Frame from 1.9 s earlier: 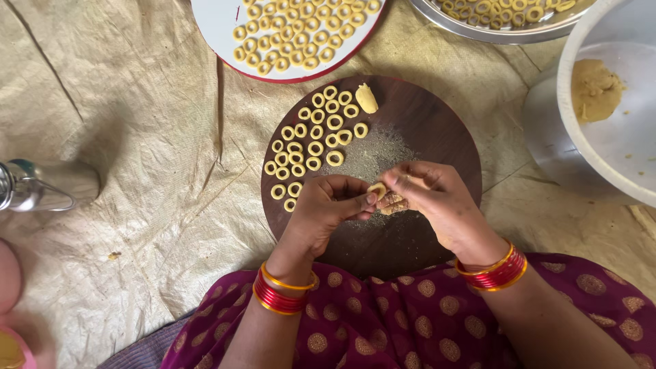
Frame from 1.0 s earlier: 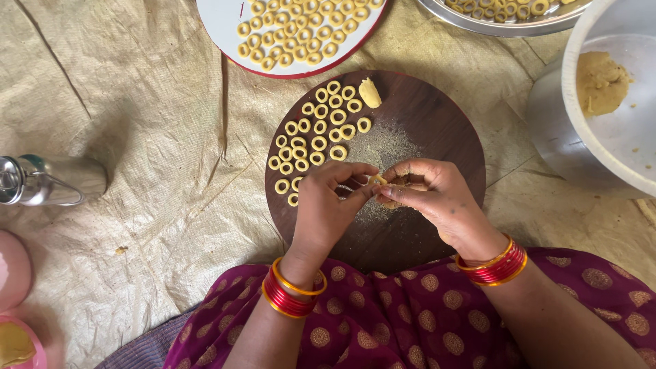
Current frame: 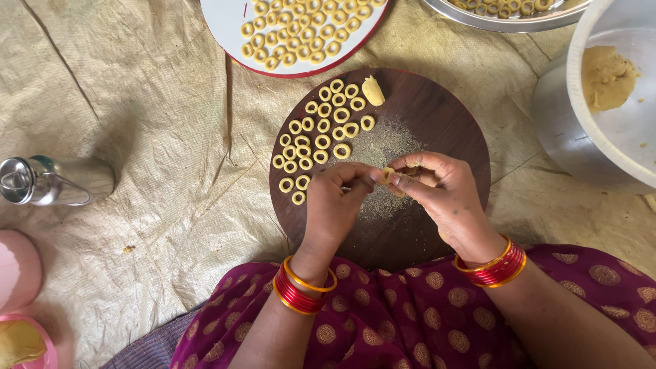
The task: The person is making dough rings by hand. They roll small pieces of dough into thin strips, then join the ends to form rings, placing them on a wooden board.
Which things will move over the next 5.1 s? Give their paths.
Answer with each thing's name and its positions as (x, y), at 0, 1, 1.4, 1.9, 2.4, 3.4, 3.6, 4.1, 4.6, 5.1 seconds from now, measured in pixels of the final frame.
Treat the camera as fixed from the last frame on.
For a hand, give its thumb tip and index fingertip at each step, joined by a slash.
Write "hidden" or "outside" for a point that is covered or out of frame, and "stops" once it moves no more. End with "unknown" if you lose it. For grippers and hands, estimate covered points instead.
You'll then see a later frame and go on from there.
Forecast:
small dough ring: (387, 174) (387, 177) (386, 174) (384, 174) (387, 172) (389, 167) (388, 165) (387, 172) (340, 169) (305, 166)
left hand: (378, 174)/(379, 170) (381, 177)/(383, 171) (378, 176)/(382, 174) (381, 180)/(381, 173) (381, 177)/(381, 166) (376, 171)/(382, 171) (382, 179)/(383, 170) (382, 177)/(382, 170) (312, 162)/(312, 154) (315, 170)/(308, 162)
right hand: (398, 180)/(393, 166) (395, 179)/(388, 163) (394, 179)/(386, 164) (394, 179)/(385, 167) (397, 178)/(389, 164) (404, 176)/(396, 163) (403, 176)/(395, 163) (400, 178)/(391, 168) (410, 158)/(400, 152) (406, 158)/(399, 159)

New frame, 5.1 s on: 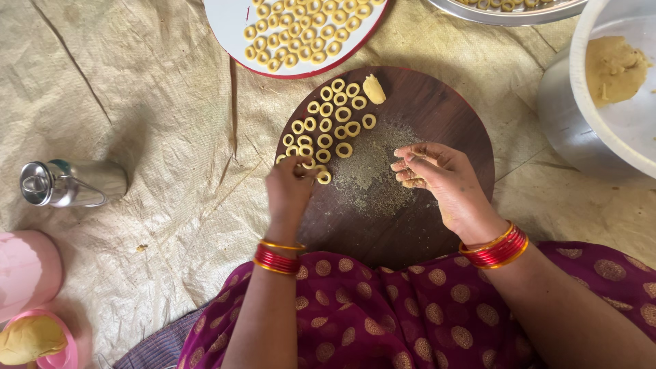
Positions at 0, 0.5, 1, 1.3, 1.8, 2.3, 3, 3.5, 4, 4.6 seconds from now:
small dough ring: (308, 164) (340, 168) (339, 162) (338, 162) (358, 122) stops
piece of yellow dough: (374, 89) (374, 89) (374, 89) (374, 89) (374, 89) (374, 89) (404, 162) (415, 163) (426, 164) hidden
round dark wooden board: (384, 169) (384, 169) (384, 169) (384, 169) (384, 169) (384, 169) (384, 169) (384, 169) (407, 161) (415, 144)
left hand: (318, 168)/(310, 160) (335, 168)/(333, 166) (332, 162)/(334, 159) (329, 163)/(334, 157) (354, 156)/(346, 147) (355, 178)/(319, 157) (337, 164)/(308, 150) (336, 196)/(327, 193) (308, 171)/(316, 191) (320, 181)/(305, 160)
right hand: (408, 154)/(401, 156) (408, 155)/(401, 157) (408, 155)/(401, 156) (408, 154)/(400, 155) (445, 126)/(411, 143) (397, 108)/(398, 88) (400, 192)/(399, 157) (370, 125)/(391, 75) (426, 171)/(419, 151) (394, 180)/(422, 134)

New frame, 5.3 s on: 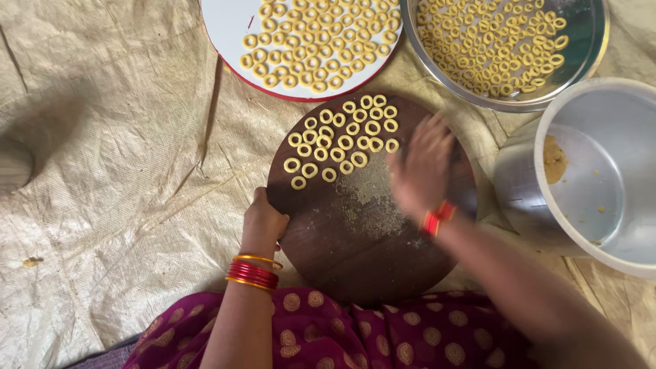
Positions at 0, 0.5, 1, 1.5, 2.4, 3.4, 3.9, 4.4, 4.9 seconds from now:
piece of yellow dough: hidden hidden (385, 227) (382, 229) (377, 232) (385, 214) (386, 207) (407, 202) (431, 209)
round dark wooden board: (372, 199) (375, 199) (376, 194) (379, 194) (380, 192) (380, 188) (379, 189) stops
right hand: (394, 150)/(429, 123) (395, 166)/(431, 136) (392, 247)/(408, 202) (367, 172)/(392, 133) (378, 241)/(372, 233) (393, 226)/(391, 202) (395, 222)/(393, 211) (417, 216)/(410, 199) (440, 198)/(439, 186)

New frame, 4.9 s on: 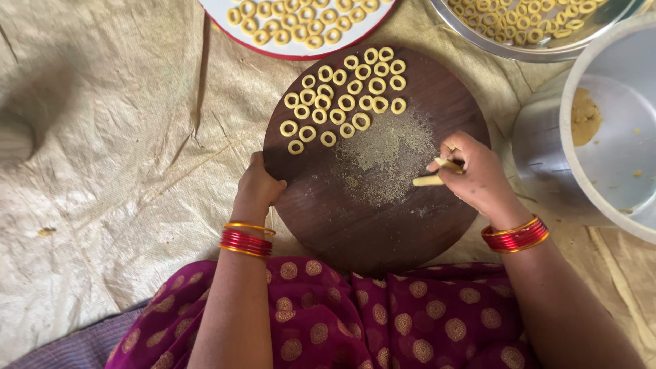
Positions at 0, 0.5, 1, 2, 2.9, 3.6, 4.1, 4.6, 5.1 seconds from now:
piece of yellow dough: (429, 180) (437, 193) (454, 155) hidden hidden hidden (376, 168) (346, 224) (340, 207)
short tapered dough piece: (448, 164) (452, 121) (448, 147) stops
round dark wooden board: (376, 161) (373, 164) (373, 165) (369, 164) (359, 167) stops
left hand: (286, 181)/(260, 151) (284, 179)/(266, 149) (283, 178)/(261, 151) (255, 134)/(261, 146) (253, 126)/(266, 152) stops
right hand: (440, 169)/(440, 156) (453, 140)/(441, 128) (446, 163)/(457, 155) (356, 224)/(359, 185) (326, 134)/(351, 87) (310, 136)/(324, 89) (309, 172)/(325, 124) (348, 251)/(361, 202) (339, 207)/(350, 157)

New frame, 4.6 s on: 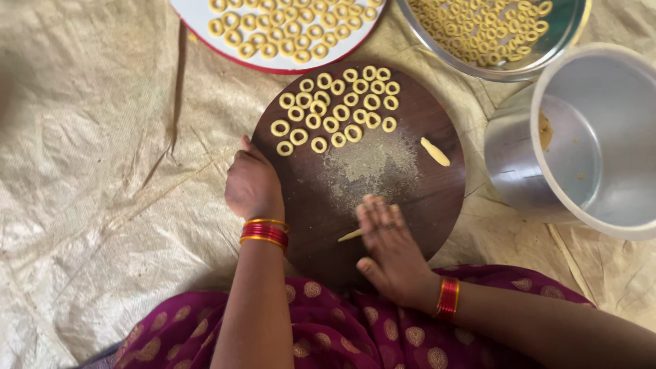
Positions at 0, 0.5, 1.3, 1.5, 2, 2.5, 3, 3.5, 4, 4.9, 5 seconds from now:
piece of yellow dough: (356, 234) (348, 218) (366, 234) (346, 183) (370, 239) (393, 203) (380, 188) (370, 176) (369, 237) (352, 179) (353, 205)
right hand: (358, 261)/(364, 210) (344, 218)/(348, 167) (374, 242)/(364, 198) (337, 151)/(338, 107) (386, 258)/(370, 218) (334, 248)/(328, 195) (301, 200)/(300, 151) (282, 176)/(280, 130) (376, 246)/(367, 202) (341, 144)/(340, 101) (357, 181)/(350, 137)

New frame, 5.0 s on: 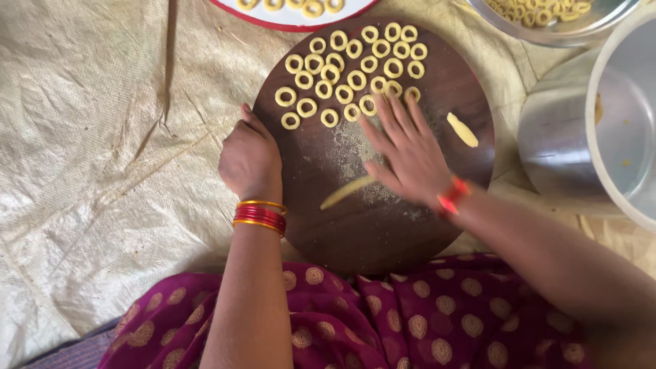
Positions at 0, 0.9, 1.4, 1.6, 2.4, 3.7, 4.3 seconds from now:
piece of yellow dough: (359, 184) (399, 196) (399, 170) (393, 202) (399, 203) (397, 208) (388, 210)
round dark wooden board: (373, 145) (371, 141) (376, 140) (376, 134) (391, 137) stops
left hand: (246, 104)/(258, 135) (245, 104)/(263, 135) (248, 97)/(260, 127) (247, 99)/(260, 132) (269, 99)/(266, 138) stops
right hand: (365, 159)/(362, 109) (344, 244)/(337, 191) (313, 190)/(308, 139) (351, 239)/(348, 192) (320, 237)/(312, 189) (380, 238)/(396, 230) (376, 227)/(370, 213)

